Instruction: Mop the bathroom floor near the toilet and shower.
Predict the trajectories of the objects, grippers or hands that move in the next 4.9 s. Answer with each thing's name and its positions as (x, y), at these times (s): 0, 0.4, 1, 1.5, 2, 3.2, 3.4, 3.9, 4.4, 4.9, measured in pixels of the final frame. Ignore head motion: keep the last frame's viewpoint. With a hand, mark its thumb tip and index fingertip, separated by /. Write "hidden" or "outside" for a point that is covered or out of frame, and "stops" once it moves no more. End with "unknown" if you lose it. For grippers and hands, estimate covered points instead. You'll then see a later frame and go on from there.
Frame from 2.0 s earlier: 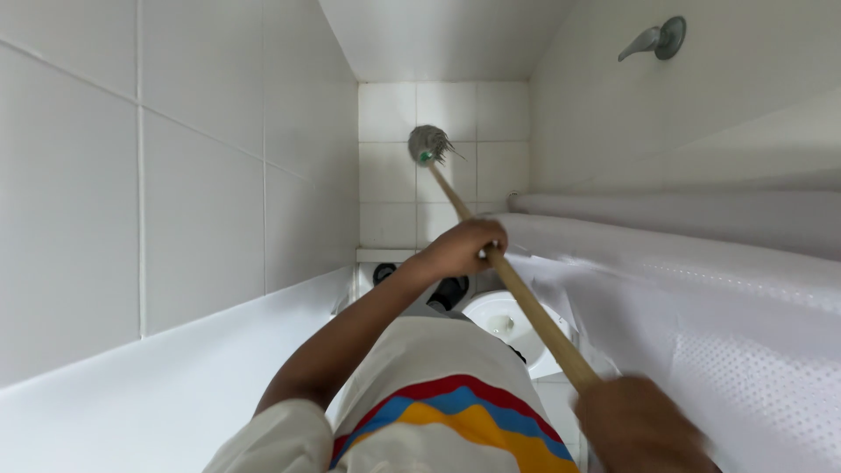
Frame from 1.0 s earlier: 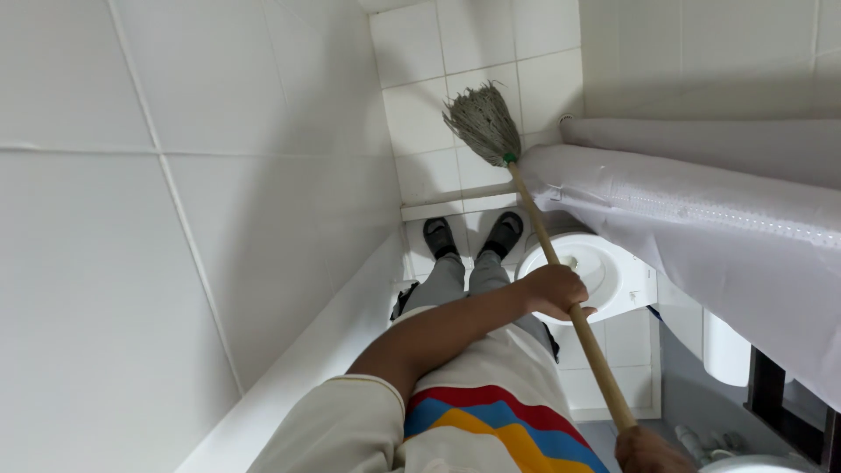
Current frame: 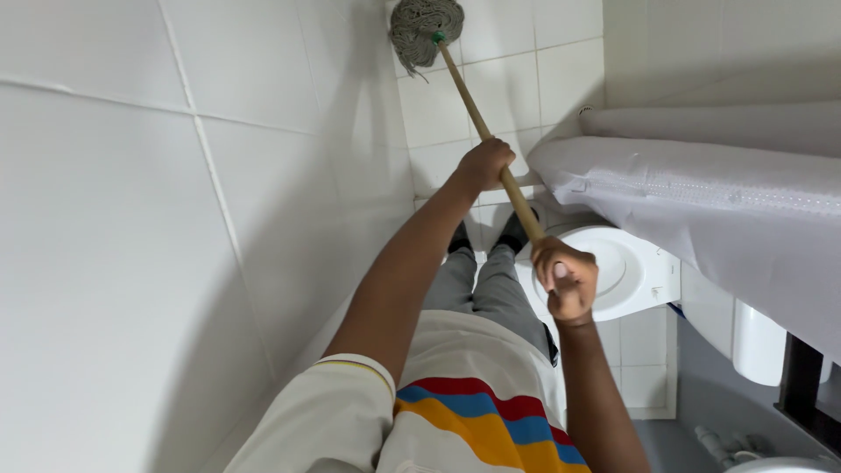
string mop with wooden handle: (470, 105) (482, 159) (501, 197) (480, 124) (541, 183) (527, 159) (513, 108) (531, 145) (555, 249) (536, 194)
left hand: (507, 178)/(505, 169) (554, 220)/(539, 225) (515, 254)/(522, 250) (474, 193)/(480, 189) (568, 272)/(569, 262) (530, 235)/(543, 215) (516, 217)/(529, 182) (542, 228)/(559, 204) (593, 310)/(571, 296) (565, 275)/(557, 272)
right hand: (564, 269)/(557, 286) (646, 367)/(639, 397) (523, 380)/(565, 397) (466, 311)/(486, 320) (621, 403)/(633, 432) (578, 336)/(570, 342) (515, 265)/(519, 277) (574, 311)/(569, 317) (621, 434)/(621, 431) (592, 418)/(565, 413)

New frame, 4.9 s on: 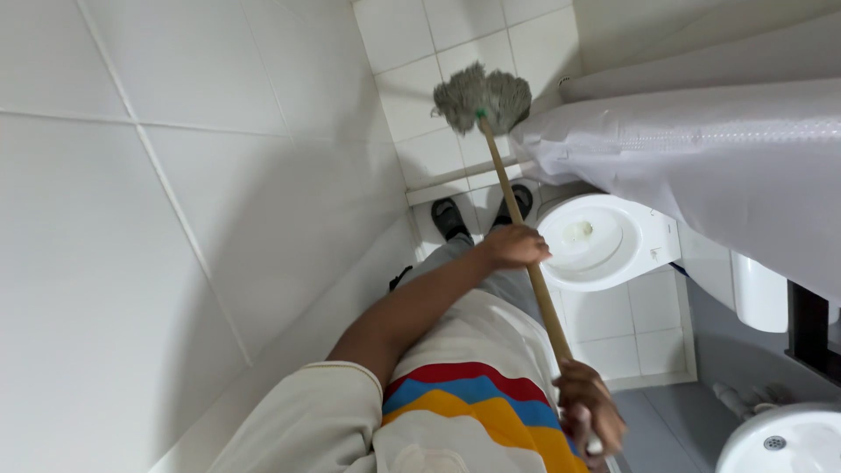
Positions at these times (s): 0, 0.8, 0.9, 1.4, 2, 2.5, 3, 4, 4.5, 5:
string mop with wooden handle: (506, 187) (480, 117) (491, 129) (554, 235) (536, 220) (518, 134) (500, 91) (547, 233) (539, 178) (552, 81)
left hand: (552, 263)/(544, 261) (497, 211)/(505, 162) (519, 212)/(523, 159) (601, 317)/(569, 294) (578, 317)/(565, 303) (475, 192)/(471, 157) (476, 206)/(469, 176) (578, 325)/(555, 311) (550, 288)/(551, 275) (446, 176)/(446, 166)
right hand: (585, 399)/(561, 399) (509, 267)/(521, 275) (537, 274)/(545, 292) (663, 426)/(657, 459) (662, 438)/(634, 448) (578, 291)/(573, 305) (519, 219)/(522, 229) (603, 417)/(595, 431) (571, 374)/(561, 387) (552, 211)/(555, 217)

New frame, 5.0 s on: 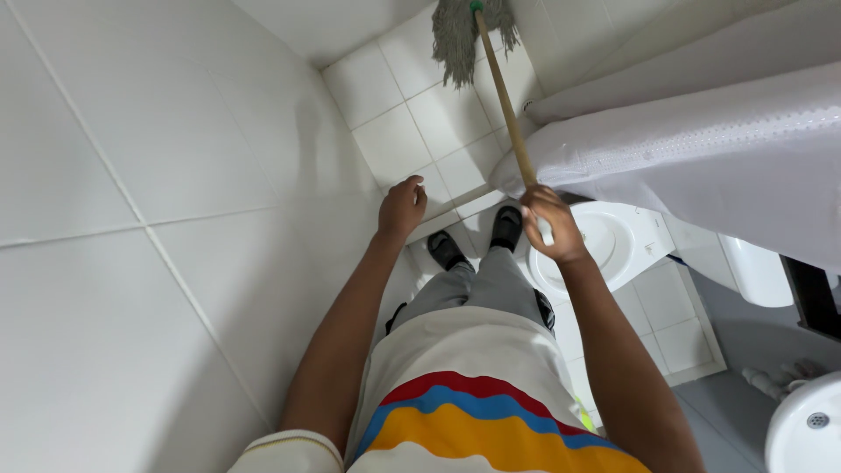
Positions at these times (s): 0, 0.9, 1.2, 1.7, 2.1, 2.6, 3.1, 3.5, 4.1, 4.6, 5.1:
string mop with wooden handle: (501, 89) (516, 173) (520, 194) (515, 194) (499, 144) (487, 100) (488, 146) (509, 199) (514, 205) (497, 148) (511, 87)
left hand: (424, 192)/(423, 182) (557, 215)/(535, 208) (560, 228)/(531, 228) (564, 243)/(539, 247) (505, 216)/(501, 184) (443, 241)/(434, 221) (508, 229)/(491, 173) (547, 246)/(526, 233) (538, 258)/(510, 254) (518, 220)/(520, 206) (430, 281)/(427, 266)
right hand: (526, 212)/(529, 217) (516, 257)/(529, 274) (517, 275)/(527, 291) (552, 338)/(557, 355) (519, 305)/(520, 314) (483, 249)/(489, 249) (463, 287)/(477, 299) (489, 308)/(506, 323) (479, 338)/(495, 347) (523, 304)/(532, 317) (517, 211)/(524, 216)

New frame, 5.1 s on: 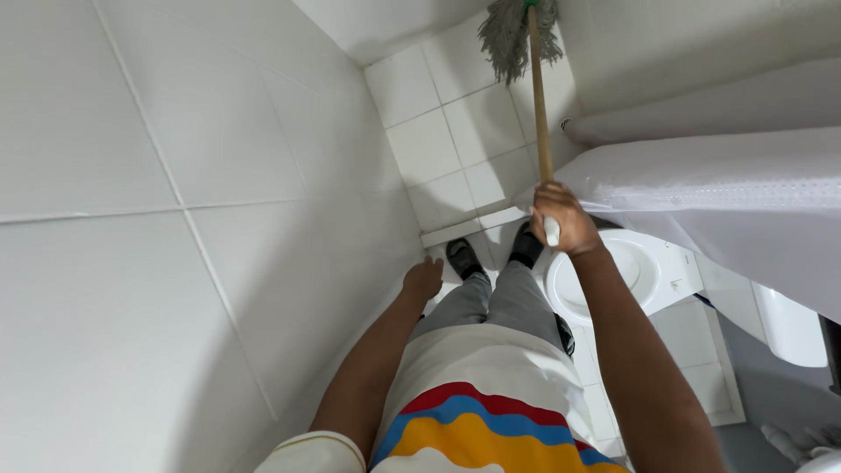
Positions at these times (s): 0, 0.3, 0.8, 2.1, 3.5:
string mop with wooden handle: (539, 87) (522, 81) (525, 176) (534, 182) (555, 126)
left hand: (439, 279)/(438, 263) (465, 269)/(457, 244) (560, 271)/(563, 238) (545, 257)/(546, 253) (534, 240)/(524, 188)
right hand: (535, 212)/(541, 217) (512, 195)/(521, 200) (528, 323)/(549, 339) (537, 338)/(552, 355) (654, 262)/(642, 275)

